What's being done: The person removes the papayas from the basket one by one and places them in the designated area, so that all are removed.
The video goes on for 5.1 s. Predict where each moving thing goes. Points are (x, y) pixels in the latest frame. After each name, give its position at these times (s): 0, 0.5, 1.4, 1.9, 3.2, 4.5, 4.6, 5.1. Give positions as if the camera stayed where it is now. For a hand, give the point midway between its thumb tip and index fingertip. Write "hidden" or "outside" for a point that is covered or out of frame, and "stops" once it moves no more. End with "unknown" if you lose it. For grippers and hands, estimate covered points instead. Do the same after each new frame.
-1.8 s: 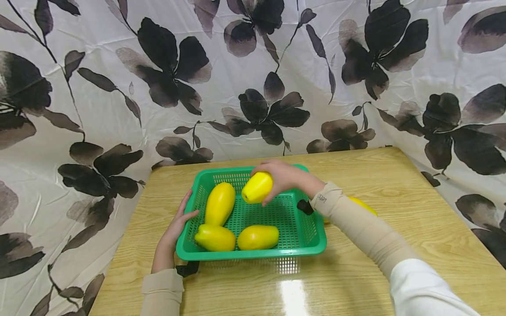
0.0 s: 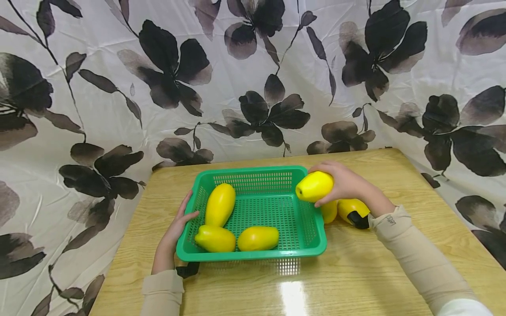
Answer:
yellow papaya: (315, 186) (340, 185) (372, 186) (379, 190) (376, 201) (383, 208) stops
right hand: (304, 188) (326, 186) (359, 186) (366, 191) (364, 202) (353, 183) (351, 182) (334, 181)

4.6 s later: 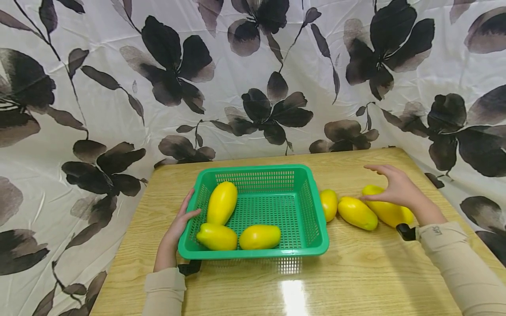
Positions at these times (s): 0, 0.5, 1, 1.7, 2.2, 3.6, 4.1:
right hand: (354, 182) (337, 180) (319, 180) (289, 182) (268, 192) (236, 229) (236, 237)

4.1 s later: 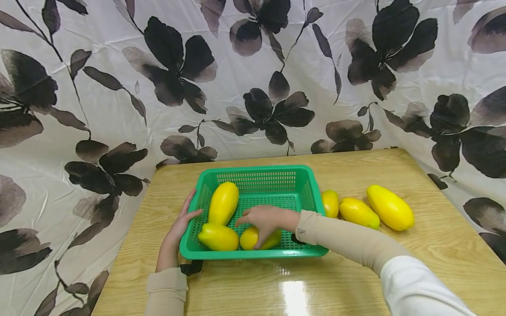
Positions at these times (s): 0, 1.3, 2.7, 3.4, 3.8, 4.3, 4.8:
yellow papaya: (260, 238) (249, 222) (249, 205) (276, 205) (294, 206) (311, 213) (329, 225)
right hand: (238, 237) (238, 227) (234, 211) (259, 211) (275, 212) (290, 218) (308, 227)

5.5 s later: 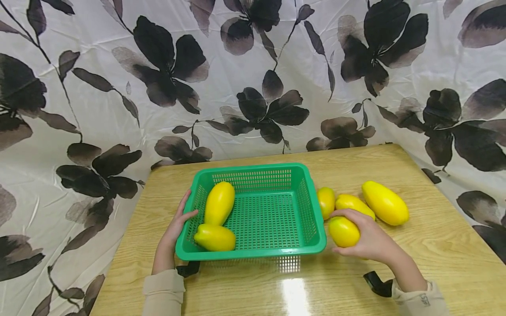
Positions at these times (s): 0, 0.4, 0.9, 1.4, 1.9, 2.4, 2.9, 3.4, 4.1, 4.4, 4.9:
yellow papaya: (344, 232) (344, 235) (338, 239) (335, 239) (334, 241) (328, 246) stops
right hand: (322, 231) (322, 233) (316, 236) (315, 237) (314, 236) (322, 225) (312, 210) (284, 202) (239, 202) (229, 201) (217, 204)

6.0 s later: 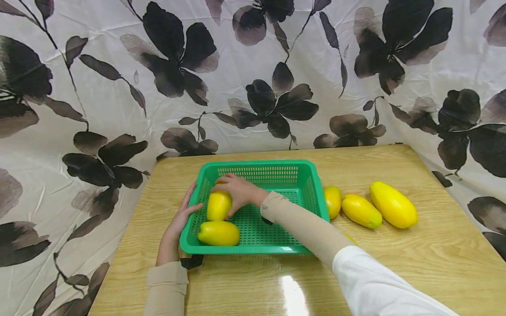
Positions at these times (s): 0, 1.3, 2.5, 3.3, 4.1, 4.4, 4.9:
yellow papaya: (220, 204) (222, 204) (222, 200) (251, 200) (284, 198) (301, 199) (325, 198)
right hand: (212, 204) (216, 205) (215, 201) (242, 202) (275, 200) (289, 200) (312, 199)

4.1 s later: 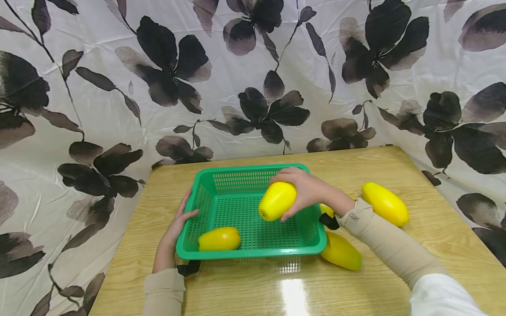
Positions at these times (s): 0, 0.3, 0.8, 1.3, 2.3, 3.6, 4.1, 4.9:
yellow papaya: (277, 200) (293, 201) (317, 199) (335, 201) (361, 215) (356, 229) stops
right hand: (268, 202) (282, 202) (304, 200) (323, 203) (348, 215) (344, 228) (343, 226) (331, 203)

